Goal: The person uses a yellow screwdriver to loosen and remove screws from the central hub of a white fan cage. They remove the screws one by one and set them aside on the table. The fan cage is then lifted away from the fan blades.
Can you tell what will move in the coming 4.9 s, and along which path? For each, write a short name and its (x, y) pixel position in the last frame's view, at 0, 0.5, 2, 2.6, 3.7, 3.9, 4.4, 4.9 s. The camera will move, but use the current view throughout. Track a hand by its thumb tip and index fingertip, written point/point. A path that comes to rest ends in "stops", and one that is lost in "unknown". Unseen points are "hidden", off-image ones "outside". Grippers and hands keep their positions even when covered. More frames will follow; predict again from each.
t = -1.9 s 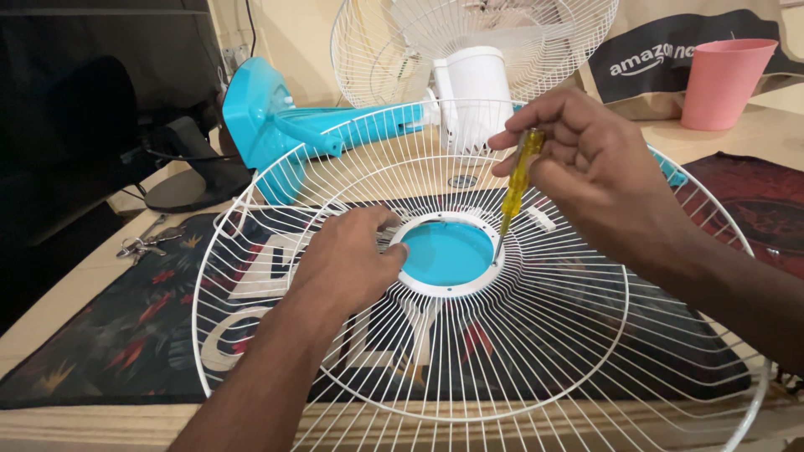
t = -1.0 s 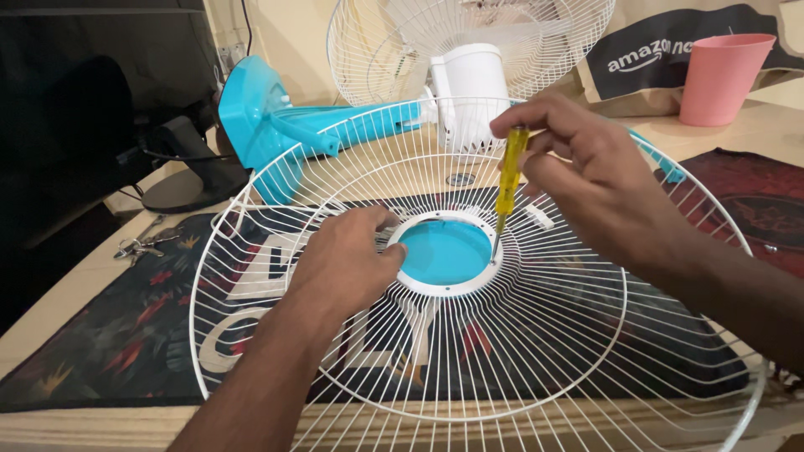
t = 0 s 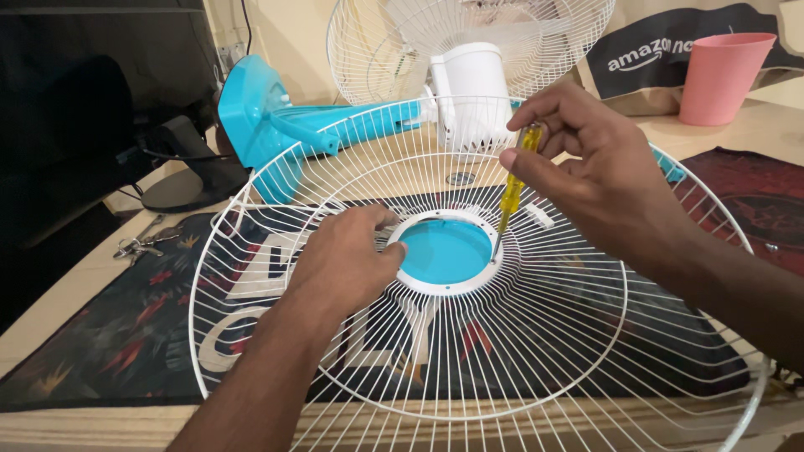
yellow screwdriver: (514, 188) (510, 189) (510, 157) (515, 203) (529, 230) stops
left hand: (399, 252)/(389, 223) (399, 252)/(390, 222) (454, 301)/(400, 227) stops
right hand: (509, 161)/(514, 134) (528, 161)/(511, 130) (534, 139)/(560, 120) (534, 222)/(551, 211) (493, 266)/(495, 256) stops

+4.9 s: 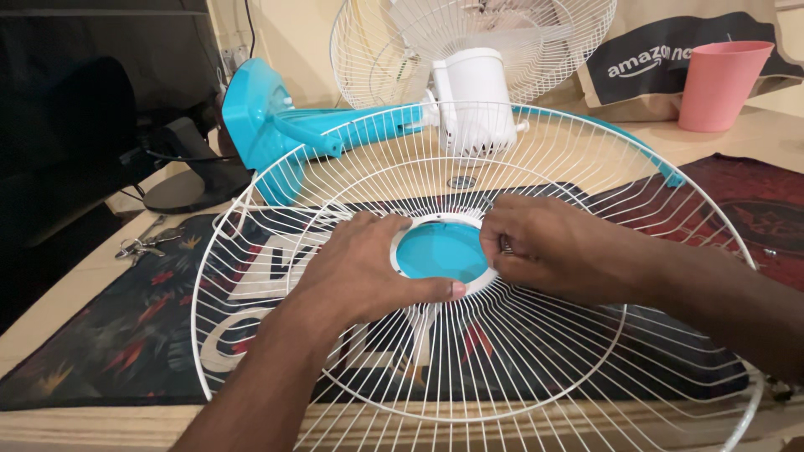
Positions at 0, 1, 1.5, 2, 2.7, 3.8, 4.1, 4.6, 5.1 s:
white wire front fan cage: (446, 255) (446, 255) (438, 252) (437, 251) (435, 249) (442, 255) (436, 256) (433, 257) (450, 232)
left hand: (456, 307)/(400, 230) (458, 302)/(407, 239) (455, 294)/(413, 233) (454, 290)/(406, 233) (451, 291)/(404, 240) (455, 301)/(411, 244) (420, 262)/(384, 208) (248, 243)/(204, 218) (220, 272)/(248, 277)
right hand: (487, 269)/(493, 256) (484, 216)/(487, 219) (642, 159)/(640, 161) (740, 238)/(735, 225) (740, 252)/(732, 216) (483, 197)/(476, 183) (470, 287)/(451, 254) (463, 317)/(463, 285) (480, 293)/(478, 264)

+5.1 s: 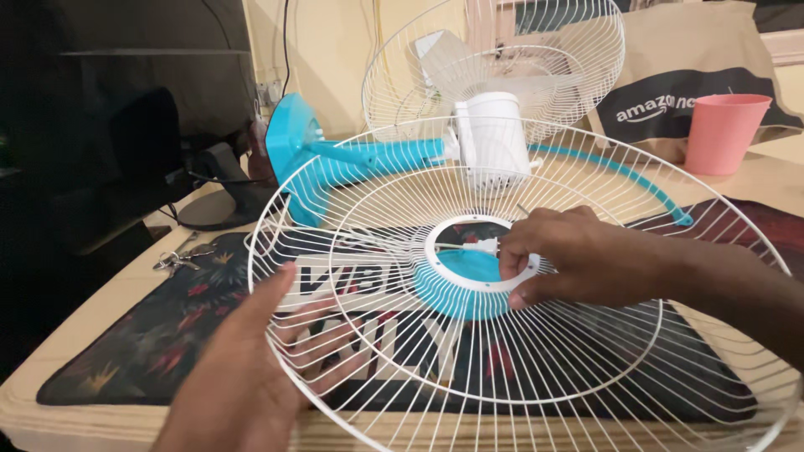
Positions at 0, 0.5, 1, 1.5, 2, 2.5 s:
yellow screwdriver: (558, 245) (558, 245) (574, 239) (688, 202) (666, 380) (741, 324)
white wire front fan cage: (482, 252) (506, 252) (506, 257) (545, 237) (595, 205) (687, 206)
left hand: (277, 278)/(295, 286) (312, 284)/(331, 284) (314, 282)/(337, 291) (352, 259)/(376, 269) (410, 213)/(433, 228) (495, 166)/(515, 190)
right hand: (509, 311)/(506, 284) (580, 263)/(564, 243) (596, 256)/(593, 227) (669, 255)/(688, 249) (664, 421)/(663, 366) (731, 359)/(759, 319)

